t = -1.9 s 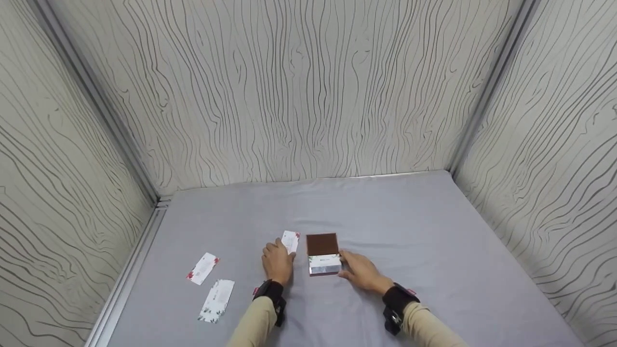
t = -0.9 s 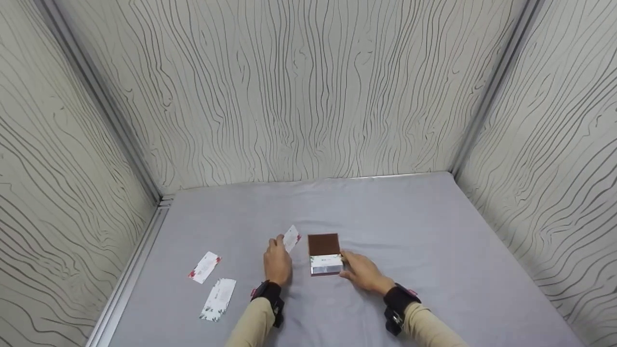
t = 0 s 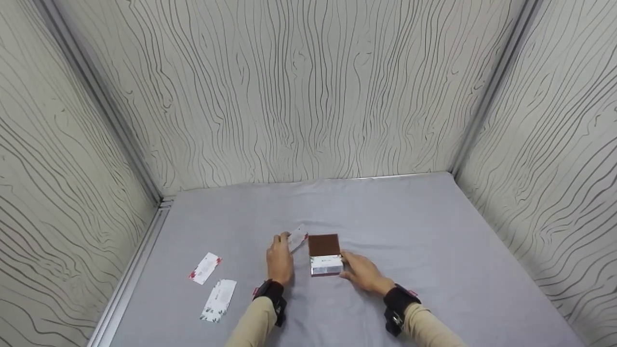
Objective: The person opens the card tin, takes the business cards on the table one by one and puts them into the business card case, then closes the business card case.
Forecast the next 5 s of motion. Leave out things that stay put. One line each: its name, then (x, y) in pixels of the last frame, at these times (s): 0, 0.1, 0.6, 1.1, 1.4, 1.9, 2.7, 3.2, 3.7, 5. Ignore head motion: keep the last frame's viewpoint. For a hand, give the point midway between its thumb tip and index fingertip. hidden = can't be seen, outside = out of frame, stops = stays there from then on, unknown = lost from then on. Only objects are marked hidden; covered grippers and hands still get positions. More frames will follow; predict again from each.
white business card with red flowers: (296, 238) (298, 238) (311, 243) (323, 246) (325, 249) (326, 253) (327, 262) stops
white business card with green leaves: (220, 300) (220, 300) (220, 300) (220, 300) (220, 300) (220, 300) (220, 300) (220, 300) (220, 300) (231, 285)
left hand: (295, 248) (295, 248) (307, 248) (318, 251) (320, 253) (323, 255) (324, 266) (319, 262) (280, 268) (238, 280)

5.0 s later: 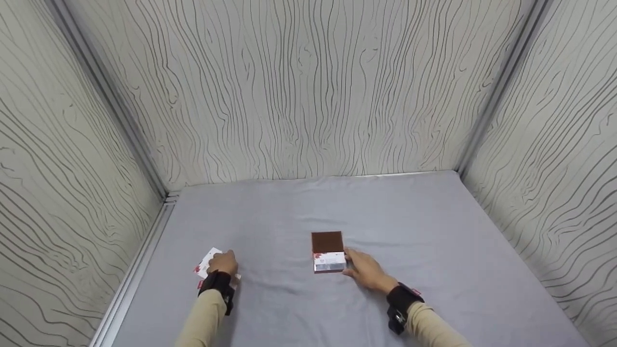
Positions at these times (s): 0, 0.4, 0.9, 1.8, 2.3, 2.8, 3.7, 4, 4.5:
white business card with green leaves: (234, 280) (232, 279) (234, 273) (258, 252) (271, 248) (286, 243) (324, 242) (328, 246) (330, 251)
left hand: (242, 275) (241, 276) (243, 268) (270, 249) (278, 242) (294, 241) (327, 247) (331, 249) (328, 254)

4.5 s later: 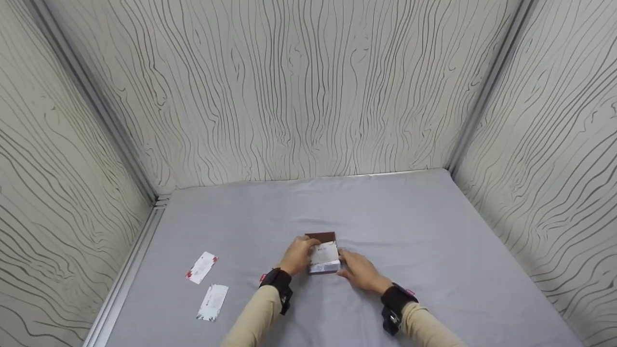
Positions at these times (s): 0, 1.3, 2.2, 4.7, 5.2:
white business card with green leaves: (212, 303) (212, 303) (212, 303) (221, 283) (241, 264)
left hand: (322, 256) (324, 266) (306, 261) (231, 279) (252, 259)

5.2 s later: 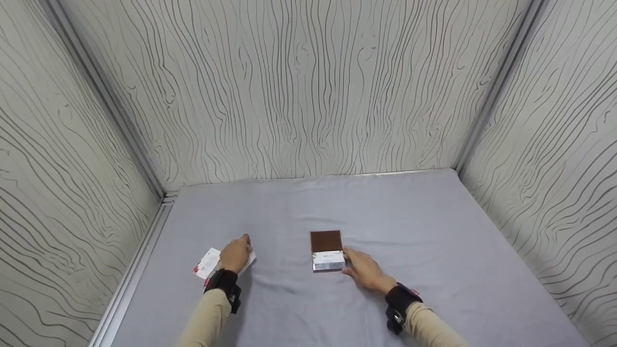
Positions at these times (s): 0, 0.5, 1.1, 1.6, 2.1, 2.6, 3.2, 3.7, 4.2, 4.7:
white business card with green leaves: (247, 260) (274, 249) (286, 242) (295, 236) (318, 242) (326, 245) (328, 250) (330, 254) stops
left hand: (258, 255) (281, 243) (286, 242) (298, 244) (316, 249) (323, 250) (324, 255) (326, 260) (326, 263) (324, 266)

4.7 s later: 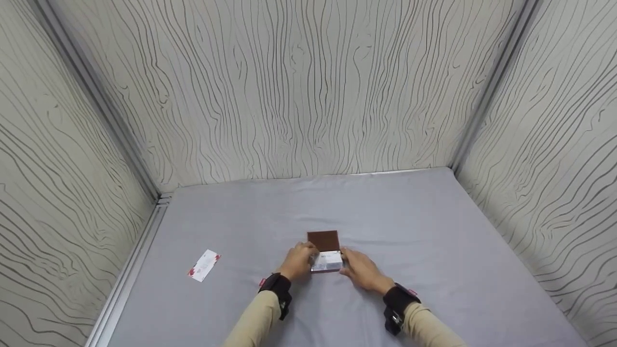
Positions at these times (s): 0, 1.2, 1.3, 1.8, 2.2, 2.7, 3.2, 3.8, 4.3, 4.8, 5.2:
white business card with red flowers: (203, 265) (203, 265) (203, 265) (203, 265) (204, 264) (205, 265) (204, 266) (210, 258) (233, 240) (266, 234) (291, 232)
left hand: (321, 267) (287, 255) (283, 256) (234, 258) (208, 271) (206, 272) (207, 278) (208, 268) (234, 251) (267, 244) (291, 240)

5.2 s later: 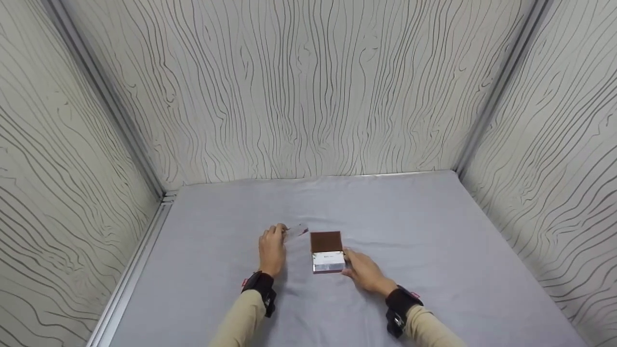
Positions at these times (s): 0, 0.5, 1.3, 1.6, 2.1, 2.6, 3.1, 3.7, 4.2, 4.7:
white business card with red flowers: (294, 232) (321, 242) (329, 252) (330, 255) stops
left hand: (293, 240) (319, 247) (327, 255) (328, 256) (327, 258) (330, 266) (330, 268) (329, 268) (329, 268) (329, 259)

